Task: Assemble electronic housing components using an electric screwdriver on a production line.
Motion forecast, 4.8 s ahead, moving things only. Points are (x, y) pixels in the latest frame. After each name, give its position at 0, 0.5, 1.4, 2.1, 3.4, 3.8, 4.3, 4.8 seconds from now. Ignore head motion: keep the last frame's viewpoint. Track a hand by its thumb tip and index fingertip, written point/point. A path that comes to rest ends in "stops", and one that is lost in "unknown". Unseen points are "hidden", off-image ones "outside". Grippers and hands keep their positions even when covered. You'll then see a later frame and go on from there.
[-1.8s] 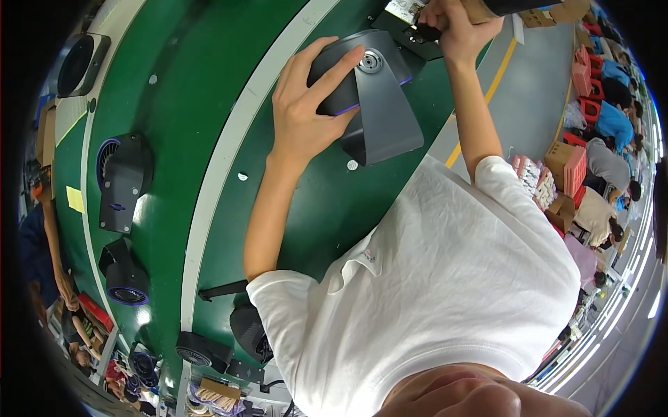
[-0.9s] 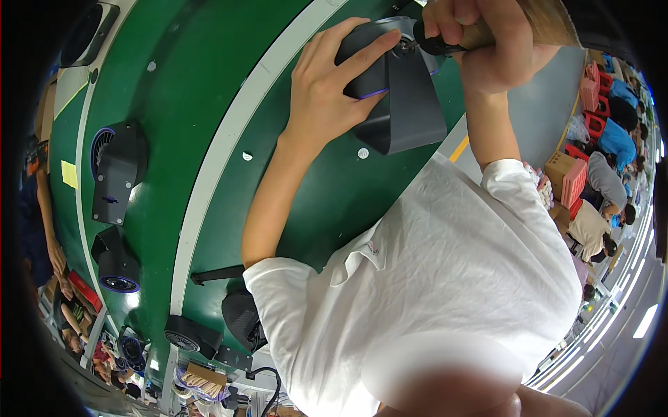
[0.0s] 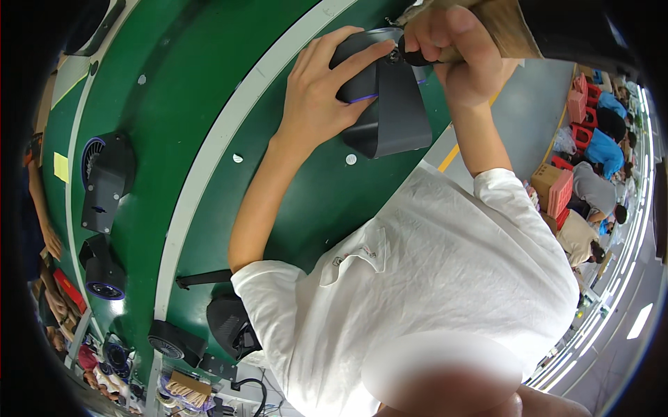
electric screwdriver: (527, 29) (569, 26) (542, 98) (553, 107) (542, 68) (565, 89) (524, 62) (556, 69)
gray fan housing with stand: (384, 89) (305, 138) (356, 127) (359, 168) (103, 211) stops
gray fan housing with stand: hidden hidden (157, 13) (157, 13) (157, 13) (143, 24) (211, 99) (372, 127)
left hand: (364, 94)/(390, 47) (324, 109)/(343, 59) (318, 121)/(365, 130) (353, 148)/(351, 111) (121, 78)/(110, 51) (120, 35)/(108, 11) (178, 80)/(152, 61) (354, 126)/(382, 89)

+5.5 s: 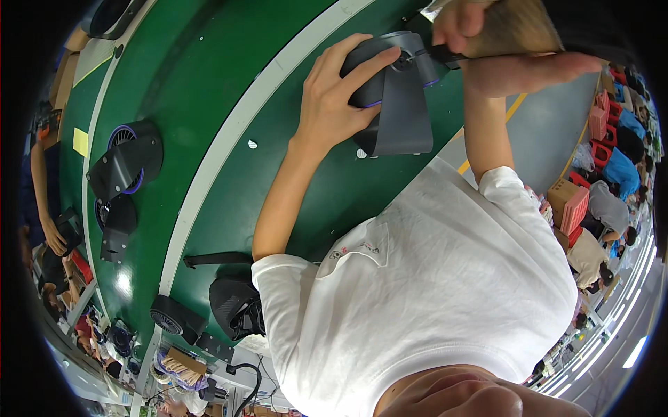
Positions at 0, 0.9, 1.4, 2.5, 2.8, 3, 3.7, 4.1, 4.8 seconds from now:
electric screwdriver: (538, 27) (554, 32) (519, 25) (525, 32) (516, 20) (517, 17) (485, 2) (466, 7) (508, 21)
gray fan housing with stand: (392, 92) (386, 91) (385, 90) (387, 87) (388, 86) (389, 85) (390, 84) (380, 89) (361, 78)
left hand: (378, 91)/(395, 53) (368, 98)/(394, 59) (371, 93)/(393, 58) (372, 92)/(392, 57) (371, 91)/(393, 55) (370, 87)/(390, 51) (371, 85)/(387, 48) (372, 83)/(372, 33) (348, 89)/(390, 100)

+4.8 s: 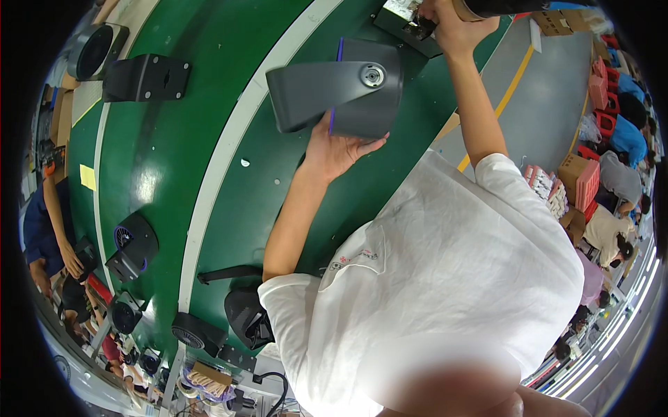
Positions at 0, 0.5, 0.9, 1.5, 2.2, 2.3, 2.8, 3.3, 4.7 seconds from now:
electric screwdriver: (485, 7) outside (470, 3) outside (512, 24) (520, 26) (511, 9) outside outside
gray fan housing with stand: (342, 89) (337, 89) (341, 87) (351, 79) (204, 13) (196, 19) stops
gray fan housing with stand: (146, 78) (146, 78) (146, 78) (146, 78) (146, 78) (146, 78) (129, 103) (215, 53) (374, 65)
left hand: (329, 104)/(373, 108) (376, 177)/(370, 157) (363, 107)/(354, 75) (365, 92)/(357, 51) (189, 33)/(195, 3) (113, 109)/(109, 77) (111, 134)/(94, 118) (170, 124)/(135, 119) (362, 73)/(358, 23)

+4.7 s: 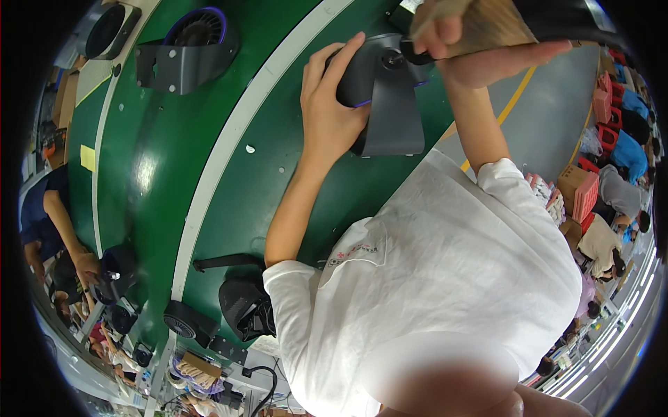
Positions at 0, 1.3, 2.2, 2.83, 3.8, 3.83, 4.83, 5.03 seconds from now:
electric screwdriver: (517, 23) (502, 16) (538, 51) (608, 127) (611, 159) (613, 152) (514, 3) (539, 13)
gray fan housing with stand: (384, 92) hidden (309, 139) (206, 128) stops
gray fan housing with stand: hidden hidden hidden outside outside outside (364, 81) (367, 75)

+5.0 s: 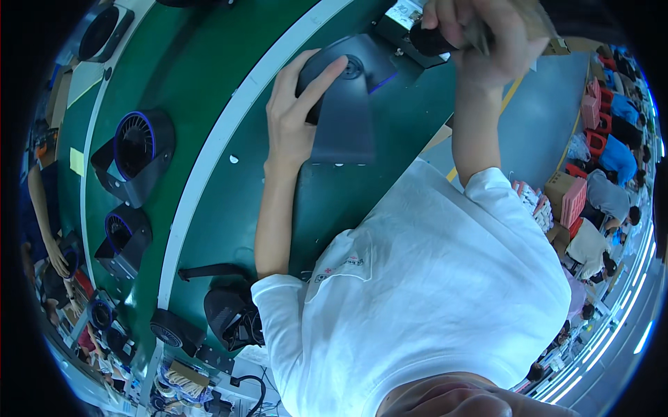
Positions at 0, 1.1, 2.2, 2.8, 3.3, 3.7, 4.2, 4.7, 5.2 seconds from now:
electric screwdriver: (511, 23) (444, 19) outside outside outside (487, 14) (482, 1) outside outside
gray fan housing with stand: (344, 96) (354, 97) (334, 74) (329, 76) (140, 125) (129, 142) stops
gray fan housing with stand: outside outside outside outside outside (182, 36) (152, 61) (329, 83) (349, 86)
left hand: (343, 100)/(347, 61) (346, 99)/(342, 42) (322, 86)/(362, 93) (319, 87)/(354, 87) (135, 138)/(134, 134) (145, 43)/(141, 18) (140, 59)/(121, 48) (316, 80)/(319, 45) (346, 82)/(353, 45)

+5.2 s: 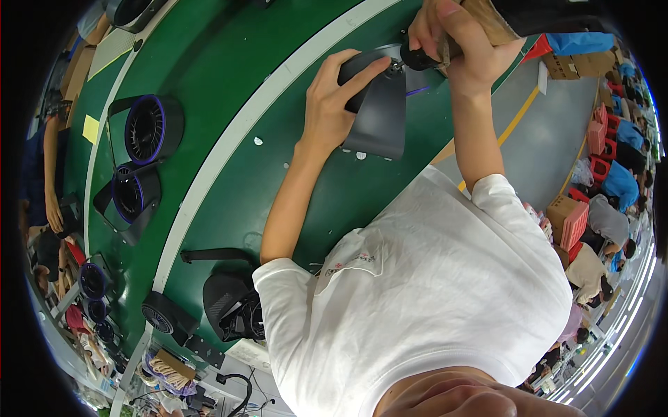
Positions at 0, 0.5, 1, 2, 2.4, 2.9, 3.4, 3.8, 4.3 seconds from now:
electric screwdriver: (501, 19) (492, 24) (537, 28) (515, 36) (512, 20) (450, 7) (447, 6) (494, 18) (501, 41)
gray fan housing with stand: (378, 102) (379, 102) (365, 86) (365, 76) (368, 72) (366, 72) (368, 74) (270, 108) (146, 164)
gray fan housing with stand: hidden hidden outside outside outside outside outside outside (193, 50)
left hand: (375, 97)/(388, 62) (375, 97)/(390, 59) (342, 79)/(364, 77) (371, 147)/(376, 148) (371, 92)/(376, 64) (372, 91)/(376, 64) (367, 86)/(366, 45) (282, 105)/(264, 64) (170, 50)/(161, 27)
right hand: outside (423, 14)/outside (499, 6)/outside (474, 15)/(499, 9) (475, 0)/outside outside (417, 17)/outside (457, 13)/outside (473, 33)/(485, 21)

